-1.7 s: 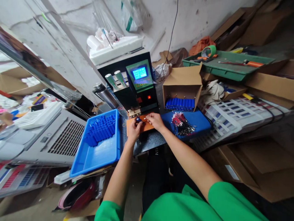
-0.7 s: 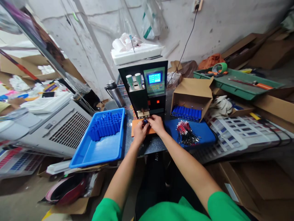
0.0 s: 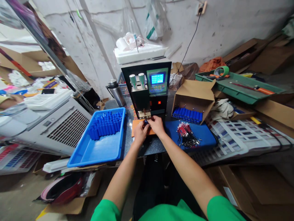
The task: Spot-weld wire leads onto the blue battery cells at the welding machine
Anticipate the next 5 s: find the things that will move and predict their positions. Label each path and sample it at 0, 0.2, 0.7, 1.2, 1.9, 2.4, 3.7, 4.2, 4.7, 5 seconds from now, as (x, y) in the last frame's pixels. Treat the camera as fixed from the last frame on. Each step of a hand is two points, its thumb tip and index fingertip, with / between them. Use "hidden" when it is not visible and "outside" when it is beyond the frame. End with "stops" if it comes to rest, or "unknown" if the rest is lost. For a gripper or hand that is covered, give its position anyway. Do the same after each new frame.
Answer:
blue battery cell: (146, 123) (146, 124) (145, 123) (145, 123) (147, 125) (167, 117) (175, 107) hidden hidden hidden
left hand: (148, 124)/(149, 123) (149, 124)/(149, 123) (148, 124)/(148, 122) (149, 124)/(149, 122) (153, 126)/(152, 123) (171, 117)/(167, 112) (174, 110)/(175, 103) (171, 114)/(173, 106) (158, 127)/(159, 125) (158, 127)/(159, 125)
right hand: (148, 119)/(149, 122) (148, 119)/(149, 122) (148, 119)/(149, 121) (148, 118)/(148, 121) (160, 127)/(159, 131) (173, 169)/(173, 175) (175, 171)/(174, 176) (173, 170)/(172, 176) (172, 172)/(171, 175) (173, 169)/(171, 171)

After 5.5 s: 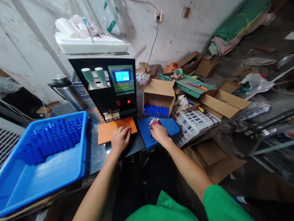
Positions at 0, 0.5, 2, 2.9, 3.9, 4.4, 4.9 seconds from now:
thin wire lead: hidden hidden (142, 118) (121, 137) (124, 148) (126, 150) (129, 150)
left hand: (130, 130)/(131, 128) (131, 130)/(131, 127) (132, 133)/(132, 129) (123, 141)/(122, 142) (43, 166)/(25, 167) (41, 167)/(22, 170) (35, 166)/(25, 169)
right hand: (152, 129)/(152, 129) (151, 126)/(150, 126) (141, 115)/(143, 117) (123, 129)/(123, 129) (123, 147)/(125, 149) (125, 150)/(126, 151) (128, 150)/(129, 152)

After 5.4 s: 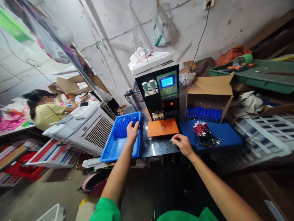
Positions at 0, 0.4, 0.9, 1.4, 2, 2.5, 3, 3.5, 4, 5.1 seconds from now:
blue battery cell: (136, 123) (146, 121) (144, 120) (144, 122) (152, 123) (158, 122) stops
thin wire lead: (172, 140) (175, 138) (174, 139) (174, 140) (174, 131) (166, 120) (162, 118) (161, 119) (161, 119) hidden
left hand: (138, 121)/(136, 126) (148, 117)/(147, 118) (151, 120)/(148, 119) (150, 121)/(148, 120) (155, 124)/(154, 121) (163, 123)/(163, 121) stops
right hand: (172, 139)/(173, 141) (175, 138)/(176, 141) (174, 138)/(175, 140) (174, 138)/(175, 141) (174, 130)/(174, 132) (167, 118)/(168, 120) (162, 118)/(162, 119) (162, 118)/(161, 119) (162, 118)/(161, 120) (162, 121)/(163, 123)

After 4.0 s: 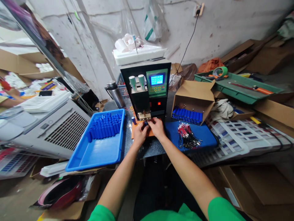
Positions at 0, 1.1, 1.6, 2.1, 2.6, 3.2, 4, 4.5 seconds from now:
left hand: (148, 126)/(148, 121) (149, 126)/(149, 123) (147, 135)/(147, 135) (147, 131)/(147, 133) (147, 131)/(151, 128) (148, 127)/(147, 123) (150, 125)/(150, 124) (148, 126)/(149, 123)
right hand: (148, 120)/(148, 122) (148, 123)/(150, 126) (150, 123)/(151, 126) (147, 129)/(148, 130) (150, 126)/(151, 129) (153, 122)/(155, 126) (153, 121)/(154, 124) (149, 119)/(150, 123)

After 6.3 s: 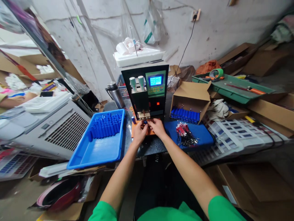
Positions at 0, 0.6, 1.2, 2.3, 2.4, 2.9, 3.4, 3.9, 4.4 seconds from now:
blue battery cell: (144, 123) (157, 123) (175, 106) hidden hidden hidden hidden hidden hidden
thin wire lead: hidden hidden hidden hidden hidden (176, 118) (180, 107) (159, 129) (151, 134)
left hand: (148, 124)/(148, 120) (159, 125)/(158, 120) (174, 111)/(176, 107) (163, 122)/(163, 118) (158, 124)/(157, 121) (154, 127)/(155, 124) (155, 126)/(155, 124) (159, 132)/(159, 133) (151, 136)/(149, 139)

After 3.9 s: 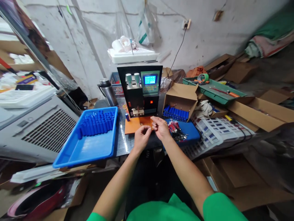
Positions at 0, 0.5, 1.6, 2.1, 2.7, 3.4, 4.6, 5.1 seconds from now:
blue battery cell: (128, 117) (128, 117) (138, 121) (138, 122) (137, 122) (138, 121) (141, 121) (141, 121)
thin wire lead: (152, 125) (145, 130) (148, 120) (142, 118) (141, 117) (141, 117) hidden hidden
left hand: (152, 128)/(152, 129) (145, 132)/(142, 136) (143, 122)/(142, 122) (142, 123)/(143, 120) (142, 122)/(143, 120) (143, 122)/(143, 120) (143, 129)/(142, 130) (141, 126)/(141, 125)
right hand: (152, 118)/(152, 119) (144, 131)/(145, 132) (149, 118)/(149, 120) (142, 116)/(141, 118) (141, 117)/(141, 119) (141, 117)/(141, 119) (144, 118)/(146, 122) (143, 123)/(145, 125)

